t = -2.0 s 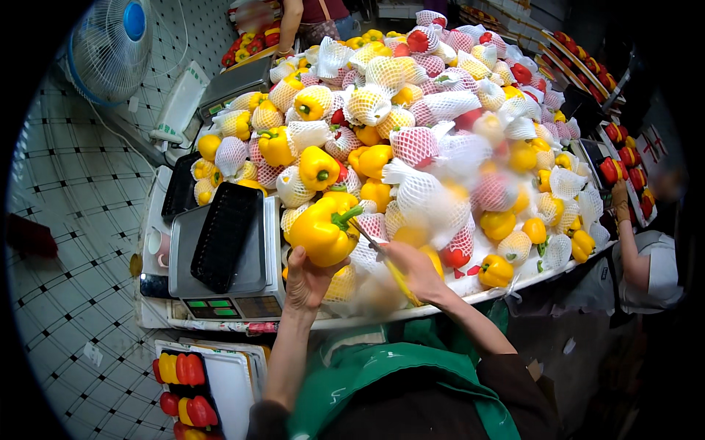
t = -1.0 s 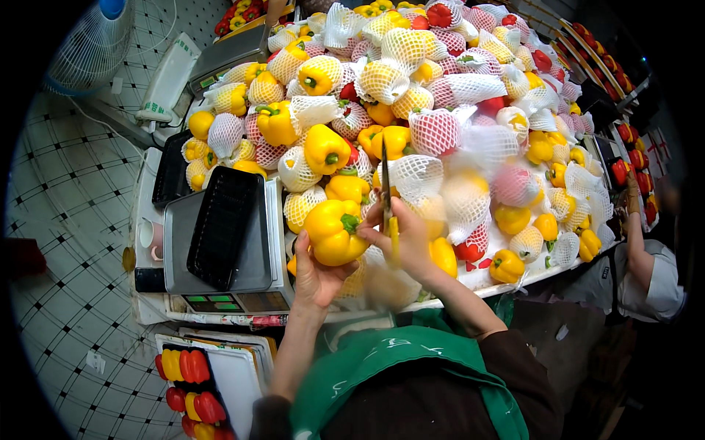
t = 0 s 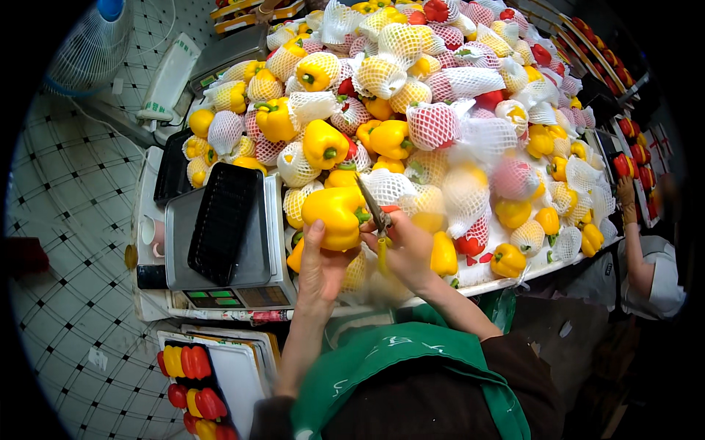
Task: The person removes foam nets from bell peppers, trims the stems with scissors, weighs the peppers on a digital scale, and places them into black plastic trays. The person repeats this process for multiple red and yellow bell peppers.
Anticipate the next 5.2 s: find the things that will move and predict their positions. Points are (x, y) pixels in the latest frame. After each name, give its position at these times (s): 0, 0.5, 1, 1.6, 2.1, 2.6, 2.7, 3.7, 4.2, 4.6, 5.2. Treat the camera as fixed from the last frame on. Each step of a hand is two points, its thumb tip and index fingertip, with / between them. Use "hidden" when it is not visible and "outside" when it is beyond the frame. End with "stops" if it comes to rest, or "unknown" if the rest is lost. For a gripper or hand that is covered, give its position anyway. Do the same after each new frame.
yellow bell pepper: (334, 218) (337, 225) (357, 251) (235, 223) (188, 239) (198, 241) (194, 244) (211, 243) stops
scissors with red and yellow handles: (379, 223) (413, 186) (358, 219) (439, 204) (390, 218) (261, 184) (258, 187) (409, 242) (400, 238) (394, 239) (399, 201)
left hand: (314, 221)/(328, 207) (358, 243)/(309, 200) (362, 278)/(342, 210) (239, 228)/(228, 211) (186, 236)/(185, 231) (199, 238)/(195, 233) (196, 237)/(190, 238) (226, 176)/(223, 170) (284, 169)/(272, 136) (285, 164)/(268, 136) (257, 119)/(260, 118)
right hand: (367, 239)/(373, 221) (390, 211)/(403, 186) (366, 235)/(356, 212) (415, 238)/(420, 215) (370, 228)/(374, 221) (265, 193)/(272, 179) (264, 197)/(269, 184) (392, 244)/(396, 227) (390, 245)/(392, 235) (384, 243)/(385, 230) (373, 226)/(381, 183)

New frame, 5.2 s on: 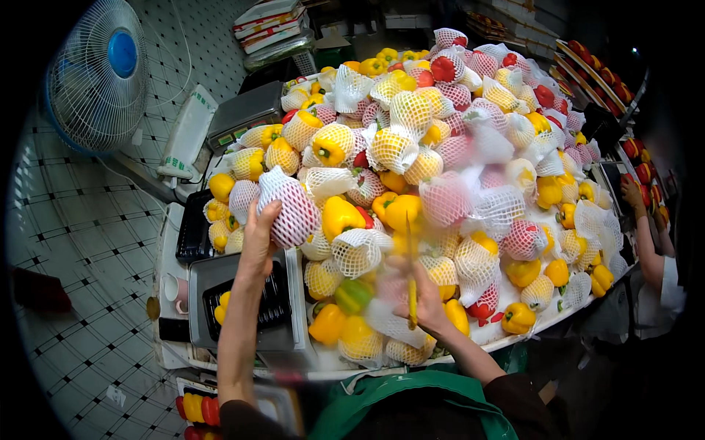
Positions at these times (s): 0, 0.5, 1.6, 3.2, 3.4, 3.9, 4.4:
scissors with red and yellow handles: (412, 280) (430, 259) (434, 244) (398, 304) (417, 296) (424, 303) (441, 302)
red bell pepper: (290, 212) (400, 280) (399, 321) (331, 317) (291, 317) (262, 297) (262, 298)
white foam net: (287, 207) (371, 250) (374, 198) stops
left hand: (276, 204)/(278, 197) (366, 235)/(372, 238) (398, 336)/(385, 277) (305, 312)/(330, 295) (276, 303)/(288, 285) (275, 273)/(253, 275) (318, 205)/(312, 195)
right hand: (389, 305)/(395, 263) (411, 295)/(405, 269) (423, 262)/(411, 257) (399, 307)/(410, 306) (405, 303)/(419, 298) (411, 315)/(413, 305) (430, 303)/(436, 285)

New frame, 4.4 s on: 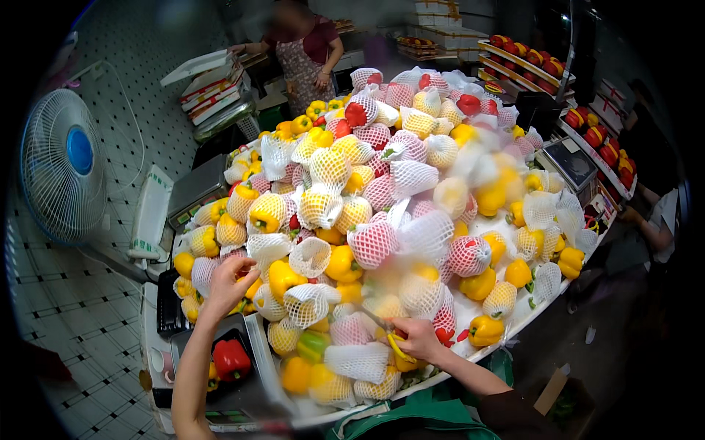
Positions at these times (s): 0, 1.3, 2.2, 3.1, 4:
scissors with red and yellow handles: (394, 337) (421, 299) (354, 295) (347, 381) (362, 343)
dark red bell pepper: hidden (349, 253) (298, 364) (280, 375) (269, 379)
white foam net: hidden (368, 241) (342, 317) stops
left hand: (260, 272)/(255, 263) (340, 215)/(331, 203) (266, 381)/(286, 353) (280, 398)/(254, 362) (277, 392)/(235, 373)
right hand: (384, 340)/(387, 322) (401, 325)/(408, 290) (342, 321)/(356, 294) (339, 391)/(339, 384) (368, 342)/(372, 334)

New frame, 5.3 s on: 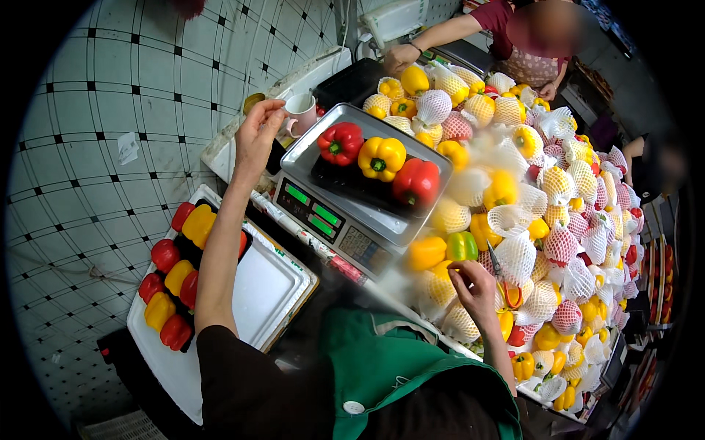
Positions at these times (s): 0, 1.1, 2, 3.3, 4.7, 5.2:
scissors with red and yellow handles: (503, 283) (503, 283) (503, 283) (503, 283) (534, 259) (523, 275)
large red bell pepper: hidden hidden hidden hidden (515, 260) (504, 279)
white foam net: hidden hidden hidden hidden (499, 251) (482, 265)
left hand: (278, 111)/(284, 103) (379, 183)/(385, 139) (353, 137)/(360, 121) (525, 224)/(537, 215) (492, 256)/(496, 233) (495, 292)/(519, 252)
right hand: (452, 274)/(454, 269) (406, 203)/(421, 166) (441, 439)/(407, 432) (500, 306)/(504, 309) (527, 277)/(518, 258) (522, 277)/(510, 259)

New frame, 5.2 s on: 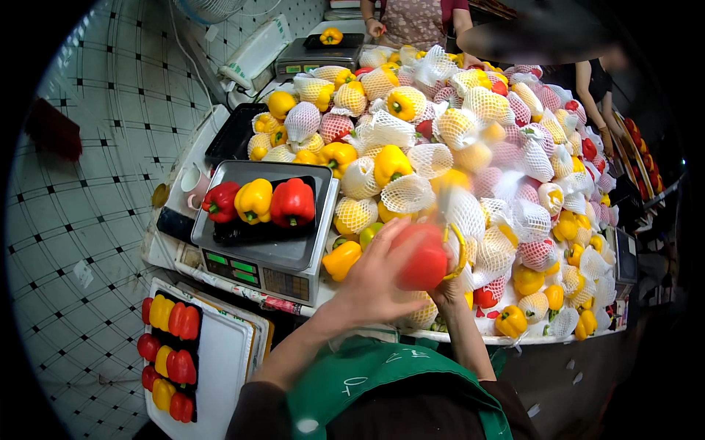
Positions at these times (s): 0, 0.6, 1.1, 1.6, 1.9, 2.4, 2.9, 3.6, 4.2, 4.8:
scissors with red and yellow handles: (449, 239) (435, 255) (399, 257) (427, 260) (440, 239) stops
large red bell pepper: (419, 256) (323, 221) (341, 220) (314, 220) (335, 240) (348, 254) (359, 263) (397, 255) (325, 229) (228, 171)
white foam net: (381, 255) (359, 286) (353, 272) (393, 241) (415, 197) stops
left hand: (408, 276)/(407, 227) (298, 239)/(316, 213) (305, 241)/(348, 224) (313, 240)/(300, 214) (370, 278)/(287, 222) (322, 253)/(340, 233) (325, 240)/(347, 236) (260, 210)/(255, 199) (237, 222)/(214, 193) (240, 218)/(208, 196)
right hand: (444, 243)/(428, 229) (414, 259)/(433, 246) (395, 269)/(415, 246) (424, 253)/(433, 247) (450, 241)/(456, 236) (375, 289)/(378, 214) (393, 223)/(373, 218) (426, 252)/(399, 233) (348, 215)/(332, 197) (232, 150)/(236, 142)

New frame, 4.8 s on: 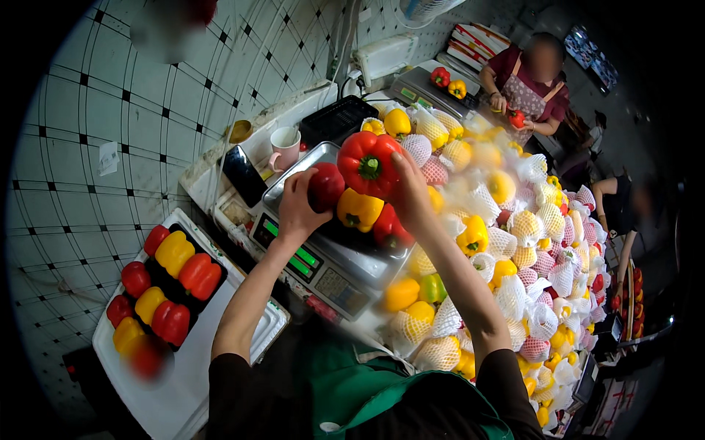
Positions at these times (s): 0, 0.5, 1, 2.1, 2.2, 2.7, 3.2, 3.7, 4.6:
yellow bell pepper: (359, 209) (359, 209) (359, 209) (359, 209) (359, 209) (365, 204) (360, 211) (347, 213) (393, 350)
black plastic tray: (349, 231) (349, 231) (349, 231) (349, 231) (349, 231) (349, 231) (349, 231) (347, 220) (401, 319)
red bell pepper: (391, 228) (391, 228) (391, 228) (391, 228) (391, 228) (391, 228) (391, 228) (387, 229) (435, 358)
dark red bell pepper: (324, 187) (259, 167) (261, 163) (324, 152) stops
large red bell pepper: (371, 165) (313, 190) (322, 198) (322, 198) (322, 198) (322, 193) (318, 194) (306, 193) (347, 333)
left hand: (326, 207)/(311, 169) (260, 168)/(243, 167) (259, 168)/(243, 161) (323, 164)/(318, 131) (323, 163)/(317, 130) (324, 210)/(325, 169) (320, 191)/(316, 165) (308, 181)/(299, 176) (342, 365)/(334, 301)
right hand: (394, 152)/(382, 141) (308, 197)/(320, 160) (339, 187)/(344, 155) (395, 208)/(399, 190) (392, 207)/(398, 187) (371, 223)/(364, 186) (375, 226)/(380, 190) (394, 236)/(405, 216) (417, 386)/(452, 351)

